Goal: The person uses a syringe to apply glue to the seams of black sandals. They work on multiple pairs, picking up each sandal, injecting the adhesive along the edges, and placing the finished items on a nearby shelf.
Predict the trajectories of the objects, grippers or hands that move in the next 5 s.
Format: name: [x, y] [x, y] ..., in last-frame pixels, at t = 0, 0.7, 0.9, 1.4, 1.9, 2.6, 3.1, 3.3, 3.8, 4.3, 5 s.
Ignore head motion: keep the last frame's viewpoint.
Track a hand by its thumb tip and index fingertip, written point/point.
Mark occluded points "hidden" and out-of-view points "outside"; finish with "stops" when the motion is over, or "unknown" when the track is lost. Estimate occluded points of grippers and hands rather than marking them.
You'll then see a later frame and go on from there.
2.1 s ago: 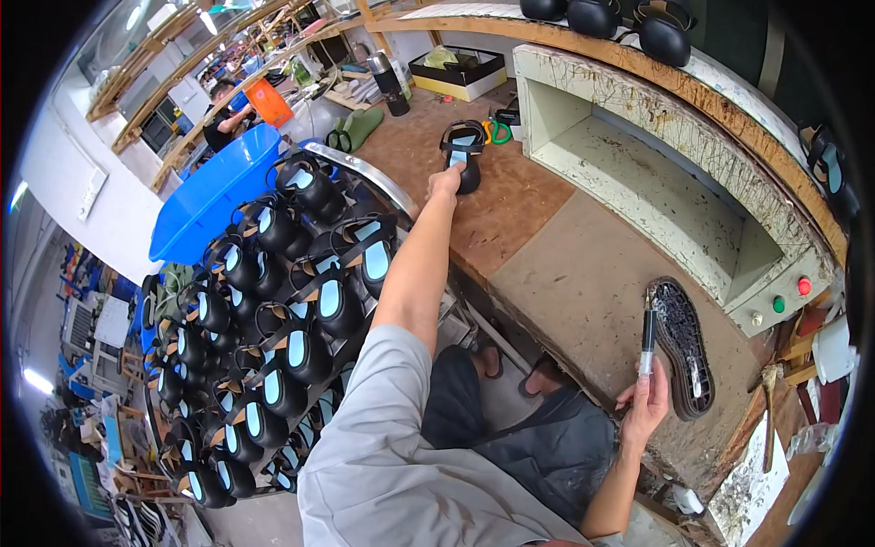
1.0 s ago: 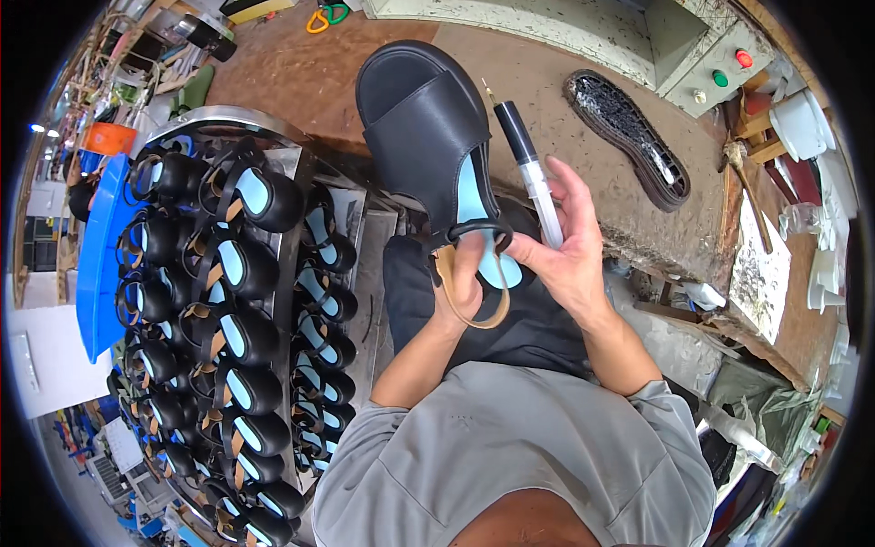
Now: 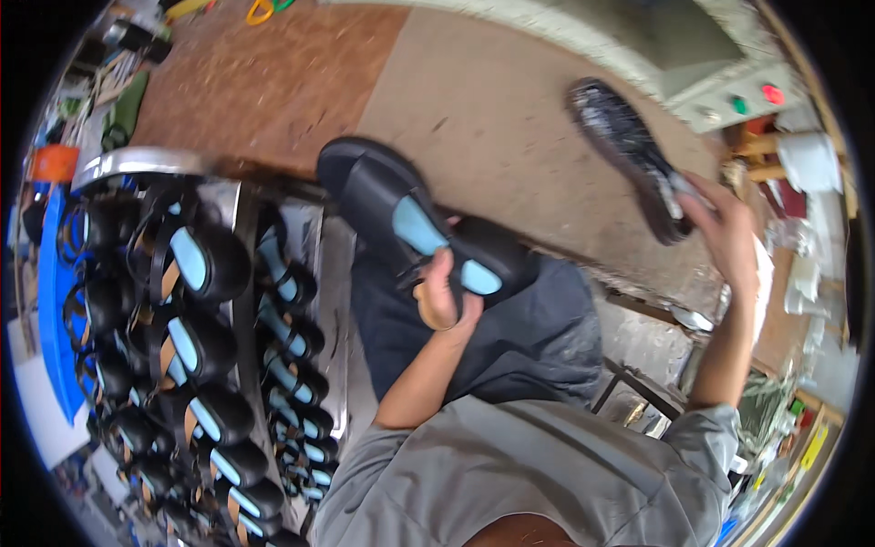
black sandal with light blue insole: [417, 223] [414, 235] [413, 234] [412, 235] [413, 229] [421, 225] [423, 228] [425, 229] [430, 230] [446, 227] [455, 232]
glue syringe: [673, 181] [541, 269] [541, 270] [543, 269] [552, 281] [565, 288] [571, 292] [577, 299] [579, 296] [586, 310] [581, 333]
left hand: [437, 253]/[447, 222] [450, 258]/[461, 235] [450, 259]/[460, 233] [451, 261]/[457, 239] [434, 255]/[459, 231] [441, 251]/[464, 226] [433, 250]/[461, 223] [431, 249]/[462, 221] [437, 251]/[441, 216] [435, 246]/[467, 219] [428, 249]/[465, 217]
right hand: [686, 197]/[690, 172] [568, 305]/[577, 258] [568, 304]/[575, 257] [579, 287]/[584, 247] [590, 297]/[596, 262] [606, 311]/[610, 272] [612, 314]/[620, 275] [617, 325]/[628, 288] [619, 316]/[629, 282] [620, 334]/[634, 300] [609, 362]/[625, 333]

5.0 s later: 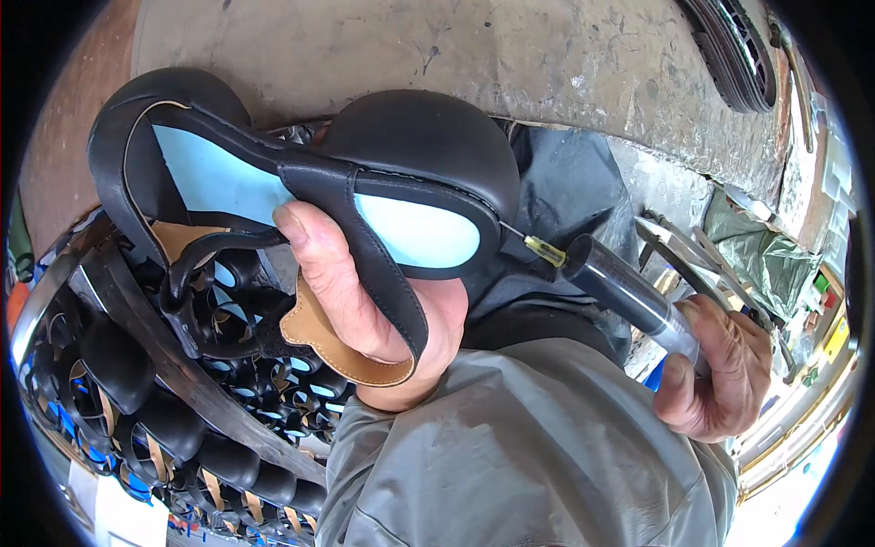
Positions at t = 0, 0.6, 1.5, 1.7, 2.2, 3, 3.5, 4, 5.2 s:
black sandal with light blue insole: [304, 189] [292, 197] outside outside [265, 211] [123, 68] [158, 245] [361, 180] [364, 225]
glue syringe: [625, 291] [624, 306] [673, 492] [716, 467] [808, 121] [633, 15] [704, 46] [719, 80] [785, 86]
left hand: [257, 267]/[320, 136] [288, 265]/[327, 155] outside outside [272, 245]/[287, 178] unknown
right hand: [671, 355]/[702, 302] [680, 369]/[678, 295] [589, 524]/[693, 435] [614, 529]/[724, 374] [737, 247]/[773, 63] [563, 67]/[607, 3] [657, 100]/[688, 41] [730, 133]/[698, 65] [816, 152]/[813, 113]

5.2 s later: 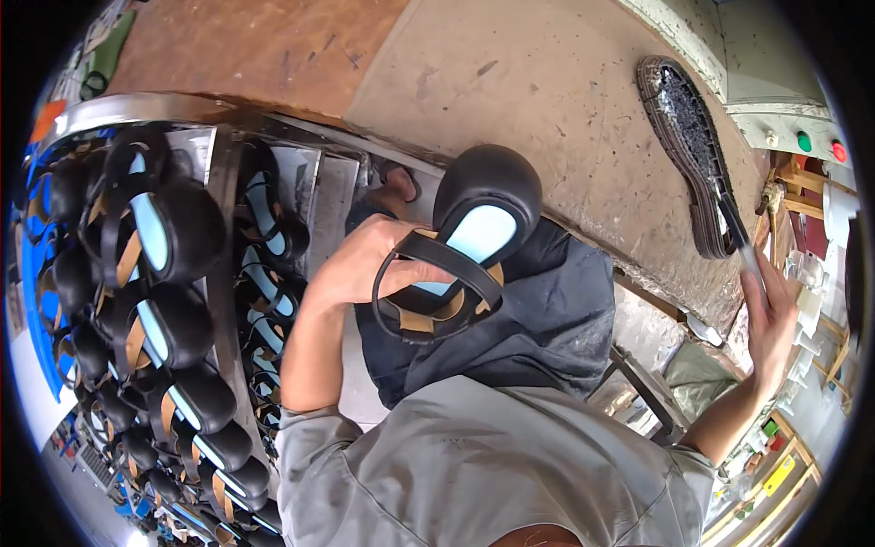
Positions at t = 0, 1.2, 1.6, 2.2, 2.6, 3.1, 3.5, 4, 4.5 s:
black sandal with light blue insole: [458, 253] [481, 257] [482, 263] [485, 270] [492, 268] [491, 266] [490, 265] [480, 269] [484, 272]
glue syringe: [740, 235] [625, 252] [627, 267] [627, 288] [624, 291] [616, 306] [612, 312] [601, 324] [605, 337]
left hand: [444, 274]/[443, 254] [460, 279]/[445, 260] [469, 288]/[461, 269] [501, 293]/[493, 279] [514, 294]/[508, 299] [500, 296]/[517, 301] [502, 295]/[519, 298] [495, 287]/[514, 288] [487, 298]/[504, 287]
right hand: [752, 276]/[758, 251] [667, 291]/[680, 245] [677, 315]/[693, 268] [675, 337]/[688, 296] [671, 342]/[683, 300] [665, 351]/[675, 312] [656, 352]/[671, 316] [646, 363]/[660, 326] [651, 376]/[665, 337]

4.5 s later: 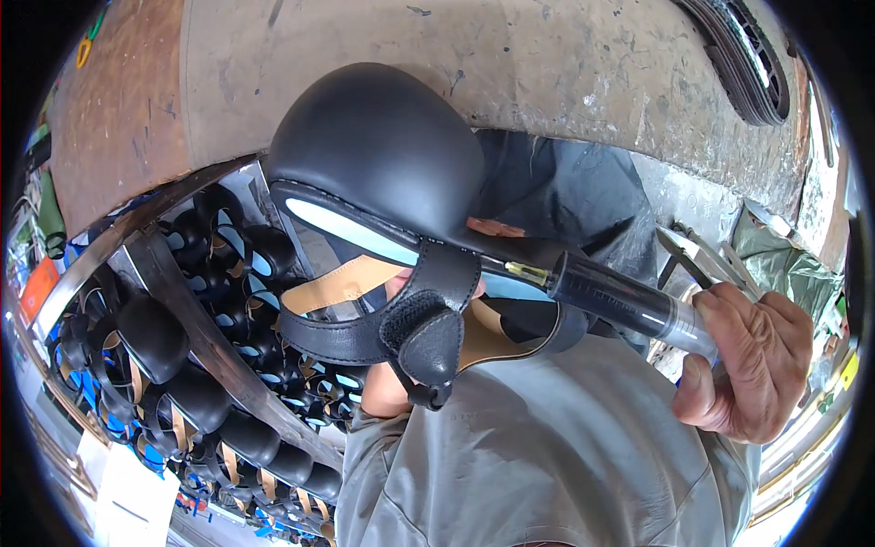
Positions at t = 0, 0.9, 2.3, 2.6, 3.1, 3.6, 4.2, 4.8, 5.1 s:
black sandal with light blue insole: [427, 246] [434, 250] [450, 245] [446, 241] [472, 228] [494, 289] [569, 349] [434, 220] [445, 212]
glue syringe: [623, 301] [650, 311] [685, 343] [695, 349] [703, 334] [767, 182] [752, 141] [770, 77] [785, 180]
left hand: [436, 283]/[466, 251] [422, 308]/[437, 251] [437, 275]/[456, 203] [401, 245]/[437, 193] [401, 223]/[473, 168] [406, 330]/[456, 197] [506, 375]/[499, 340] [397, 253]/[385, 234] [378, 236]/[369, 214]
right hand: [698, 358]/[718, 294] [714, 363]/[733, 306] [723, 384]/[747, 346] [726, 388]/[747, 356] [732, 386]/[753, 352] [705, 329]/[733, 222] [691, 281]/[722, 193] [796, 137]/[796, 86] [823, 267]/[824, 190]

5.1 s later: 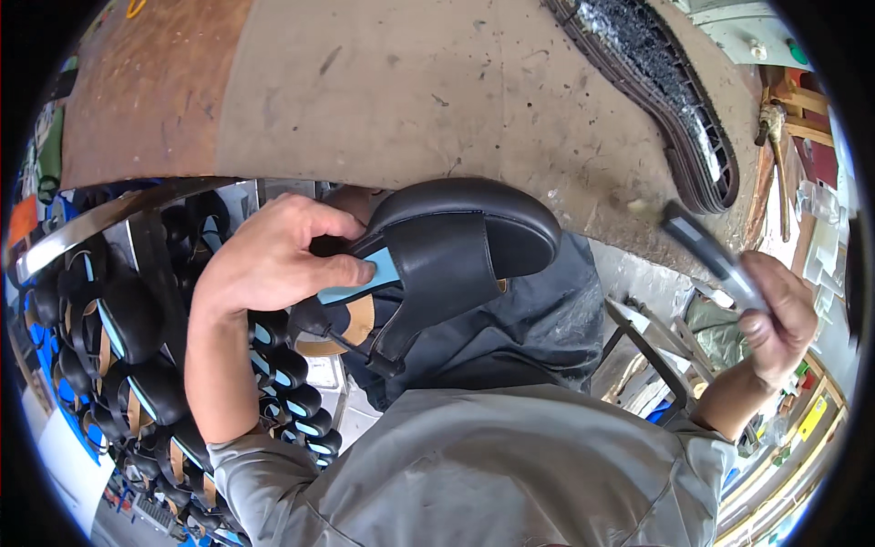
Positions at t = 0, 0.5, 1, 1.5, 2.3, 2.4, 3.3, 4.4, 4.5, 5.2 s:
black sandal with light blue insole: [417, 267] [409, 268] [420, 268] [431, 272] [443, 282] [443, 284] [468, 290] [477, 298] [479, 298] [493, 297]
glue syringe: [711, 256] [603, 239] [606, 251] [616, 261] [630, 279] [630, 281] [638, 293] [636, 324] [637, 326] [628, 353]
left hand: [361, 277]/[354, 257] [354, 289]/[341, 255] [360, 284]/[357, 253] [363, 293]/[351, 262] [388, 317]/[388, 289] [392, 320]/[391, 293] [446, 335]/[446, 324] [485, 331]/[495, 293] [492, 330]/[504, 292] [518, 335]/[541, 306]
right hand: [743, 323]/[751, 260] [657, 290]/[664, 222] [667, 288]/[685, 237] [678, 303]/[691, 258] [685, 325]/[696, 288] [684, 326]/[695, 290] [680, 335]/[695, 307] [673, 360]/[691, 329] [673, 363]/[691, 334] [661, 386]/[677, 360]

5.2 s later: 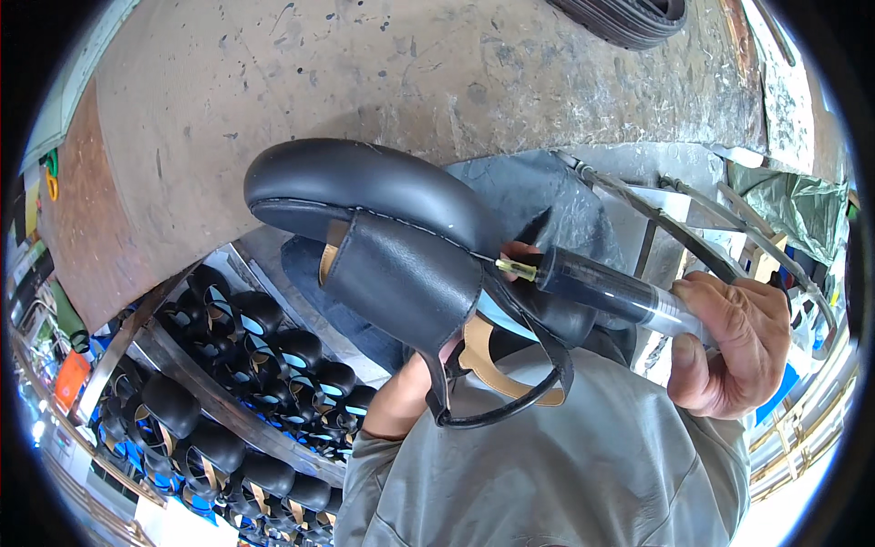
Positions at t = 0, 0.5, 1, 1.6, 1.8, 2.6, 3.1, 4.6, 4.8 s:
black sandal with light blue insole: [421, 271] [426, 260] [436, 247] [432, 256] [425, 260] [418, 269] [447, 234] hidden hidden
glue syringe: [612, 293] [613, 297] [613, 287] [630, 308] [629, 317] [636, 337] [745, 280] outside outside
left hand: [466, 304]/[490, 257] [487, 292]/[527, 248] [468, 285]/[488, 235] [479, 303]/[515, 251] [479, 307]/[509, 257] [467, 315]/[498, 260] [459, 299]/[491, 257] unknown
right hand: [674, 332]/[692, 287] [671, 343]/[692, 297] [674, 340]/[696, 293] [684, 353]/[700, 314] [682, 358]/[701, 318] [689, 373]/[704, 333] [774, 336]/[761, 284] [559, 55]/outside [563, 33]/outside

